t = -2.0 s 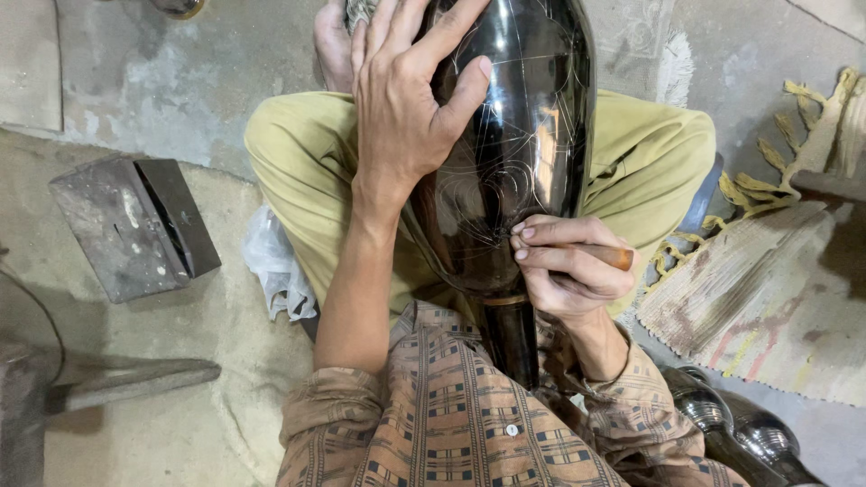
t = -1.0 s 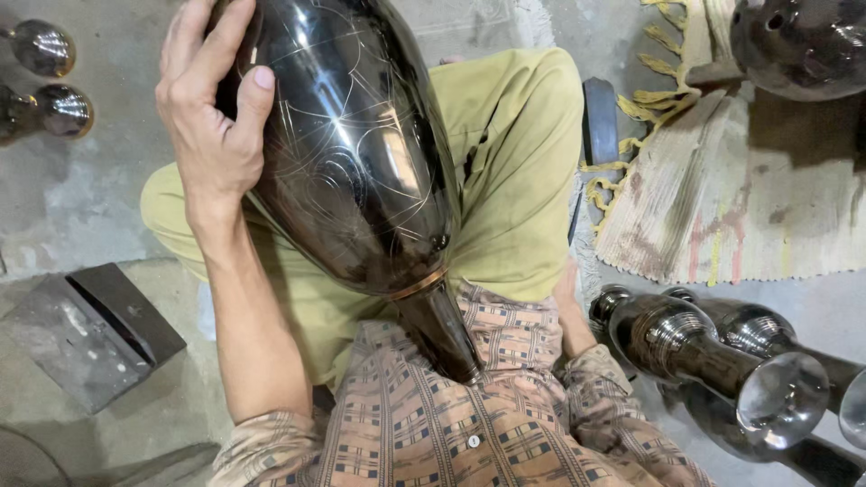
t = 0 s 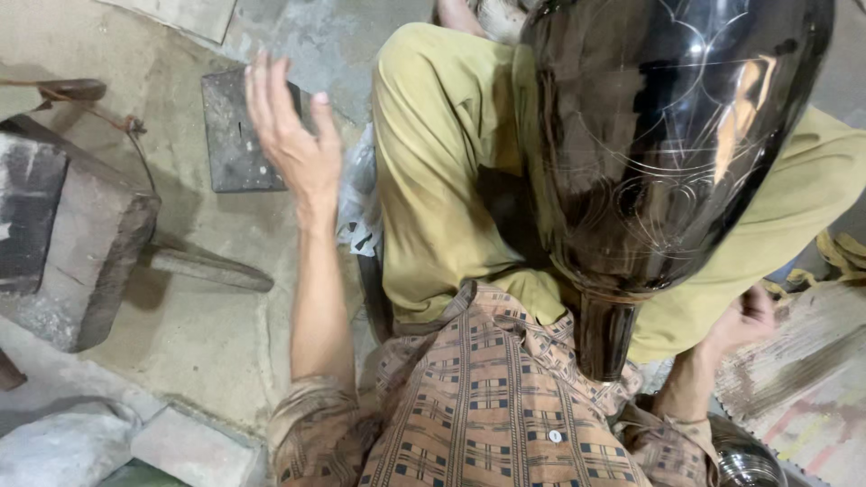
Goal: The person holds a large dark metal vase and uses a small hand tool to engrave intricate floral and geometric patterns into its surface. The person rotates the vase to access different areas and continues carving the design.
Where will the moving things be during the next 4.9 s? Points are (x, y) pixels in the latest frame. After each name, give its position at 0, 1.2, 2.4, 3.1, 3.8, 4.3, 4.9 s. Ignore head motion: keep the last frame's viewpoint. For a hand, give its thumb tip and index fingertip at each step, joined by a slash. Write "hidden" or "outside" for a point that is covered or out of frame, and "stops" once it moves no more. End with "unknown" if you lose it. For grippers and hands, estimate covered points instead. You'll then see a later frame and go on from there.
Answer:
large dark engraved metal vase: (656, 135) (685, 102) (682, 95) (669, 96) (694, 76) stops
dark-handled engraving tool: hidden hidden hidden (277, 108) (468, 88) (649, 151) (691, 222)
gray metal toolbox with hinged lid: (248, 133) (268, 126) (269, 127) (262, 124) (267, 104) stops
left hand: (314, 80)/(276, 45) (312, 173)/(256, 139) (301, 114)/(282, 83) (270, 90)/(270, 62) (465, 54)/(499, 15) (663, 108)/(707, 83) (717, 213)/(742, 186)
right hand: (740, 276)/(747, 259) (613, 261)/(749, 218) (611, 259)/(744, 216) (606, 258)/(746, 220) (710, 273)/(770, 245) (717, 295)/(737, 279) (671, 289)/(686, 248)

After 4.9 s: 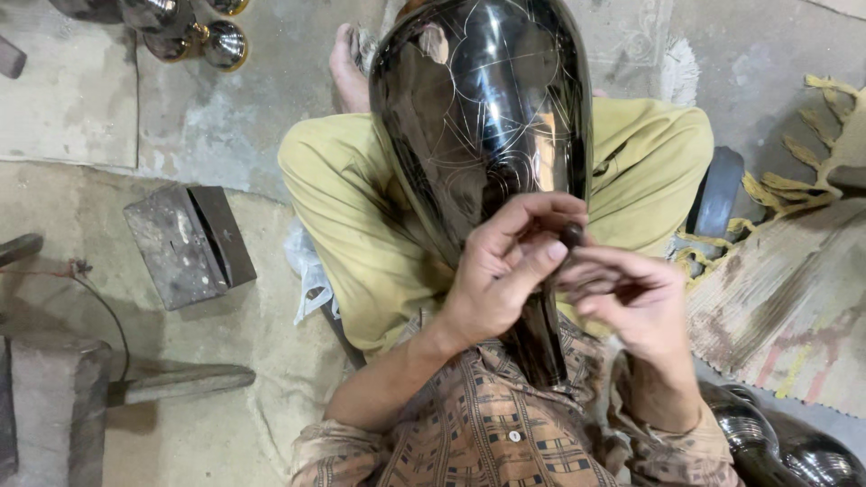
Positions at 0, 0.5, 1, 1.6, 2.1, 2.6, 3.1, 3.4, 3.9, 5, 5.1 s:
large dark engraved metal vase: (487, 135) (488, 150) (485, 148) (492, 168) (494, 168) (503, 160) (509, 155) stops
dark-handled engraving tool: (566, 243) (632, 195) (614, 189) (602, 197) (608, 207) (610, 204) (609, 203) (606, 206) (600, 205) (598, 194) (597, 191)
left hand: (564, 244)/(575, 214) (466, 273)/(441, 263) (548, 332)/(545, 297) (495, 373)/(524, 353) (502, 375)/(508, 319) (457, 87)/(438, 33) (477, 90)/(462, 26) (480, 91)/(464, 25) (477, 91)/(458, 32) stops
right hand: (584, 301)/(585, 257) (598, 208)/(663, 142) (582, 196)/(619, 150) (552, 192)/(599, 147) (553, 191)/(602, 161) (555, 189)/(581, 166) (555, 182)/(569, 178) (551, 186)/(560, 183) (546, 188)/(554, 185) (538, 193)/(545, 193) (538, 190)/(544, 190)

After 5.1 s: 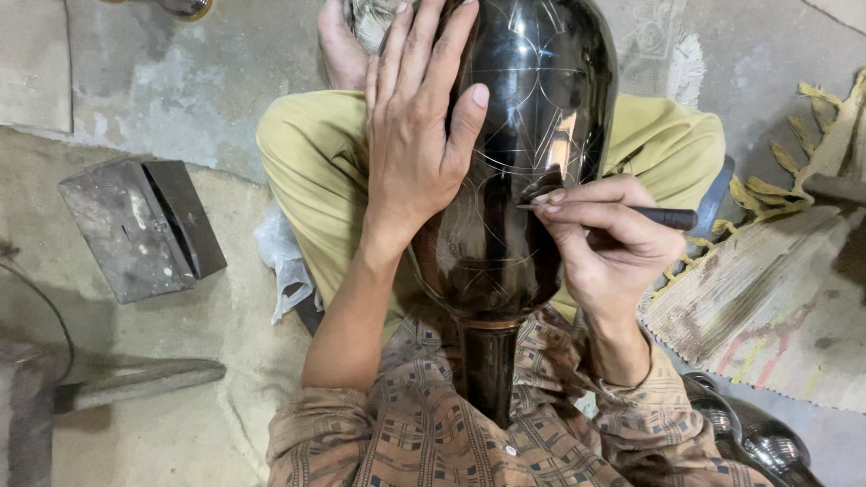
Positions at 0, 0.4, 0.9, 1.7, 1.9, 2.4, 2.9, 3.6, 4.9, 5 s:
dark-handled engraving tool: (612, 212) (609, 213) (606, 213) (604, 211) (604, 221) (604, 229) (604, 220) (625, 140) (635, 153) (635, 158)
right hand: (546, 205)/(555, 207) (544, 209)/(550, 211) (544, 208)/(549, 213) (542, 214)/(546, 217) (546, 228)/(546, 233) (552, 240)/(550, 248) (559, 232)/(559, 237) (561, 169)/(563, 166) (562, 177)/(575, 181) (567, 180)/(579, 187)

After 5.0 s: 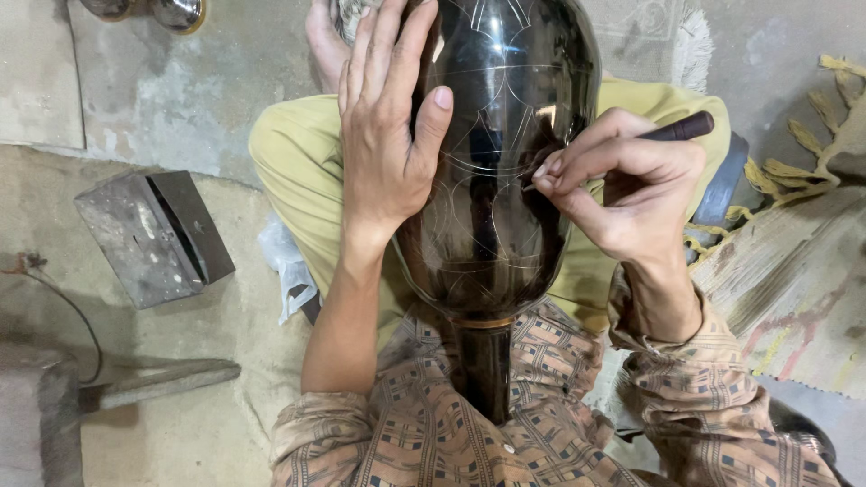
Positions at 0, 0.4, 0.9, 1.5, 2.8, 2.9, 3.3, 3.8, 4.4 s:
dark-handled engraving tool: (620, 152) (617, 164) (618, 178) (619, 172) (616, 214) (617, 215) (612, 210) (614, 205) (614, 218)
right hand: (552, 178)/(563, 185) (550, 181)/(561, 185) (547, 186)/(564, 196) (548, 184)/(562, 191) (548, 210)/(567, 215) (548, 213)/(567, 221) (552, 206)/(566, 211) (550, 200)/(563, 209) (549, 214)/(565, 224)

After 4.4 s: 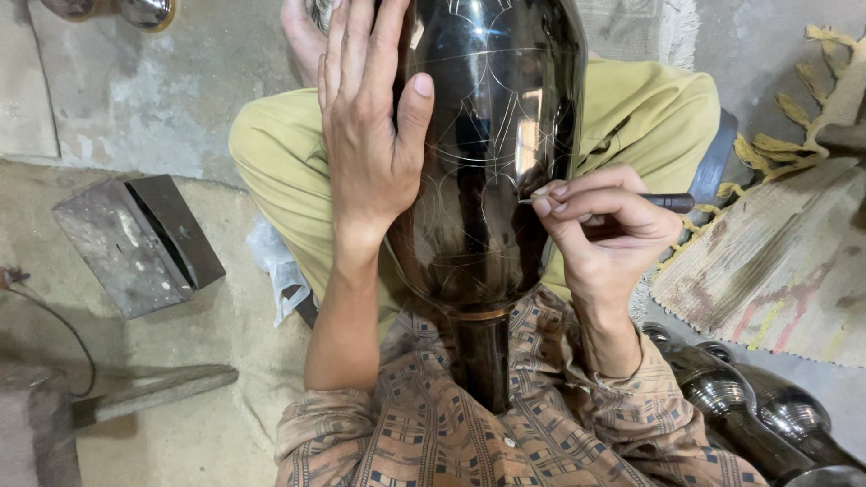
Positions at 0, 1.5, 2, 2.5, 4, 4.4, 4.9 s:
dark-handled engraving tool: (608, 202) (588, 254) (590, 186) (589, 195) (581, 192) (583, 194) (588, 205)
right hand: (542, 200)/(558, 209) (522, 248)/(538, 264) (520, 174)/(537, 187) (521, 173)/(535, 185) (508, 194)/(524, 207) (511, 197)/(522, 210) (518, 218)/(530, 227)

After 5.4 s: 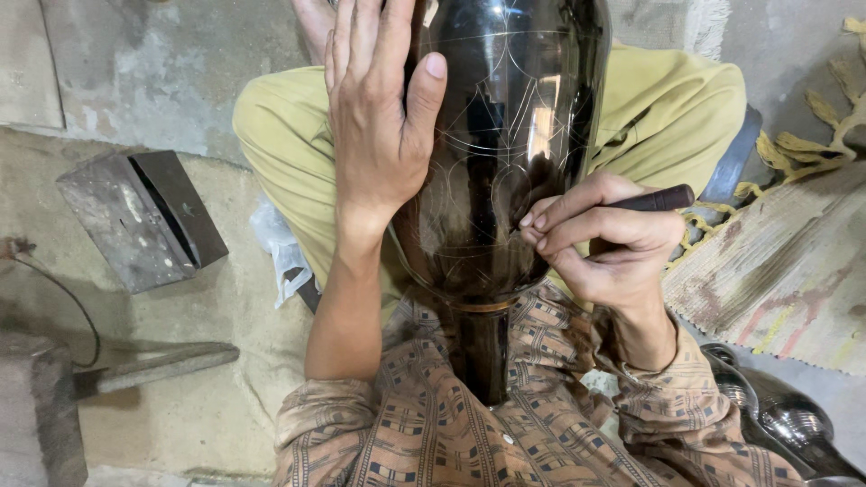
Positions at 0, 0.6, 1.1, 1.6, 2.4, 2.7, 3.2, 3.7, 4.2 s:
dark-handled engraving tool: (605, 212) (619, 127) (625, 117) (628, 122) (627, 142) (632, 146) (628, 178) (622, 202) (614, 210)
right hand: (541, 228)/(547, 238) (536, 155)/(560, 106) (551, 153)/(560, 139) (555, 155)/(563, 156) (550, 155)/(569, 166) (556, 161)/(571, 177) (550, 175)/(571, 194) (548, 192)/(571, 214) (544, 201)/(564, 217)

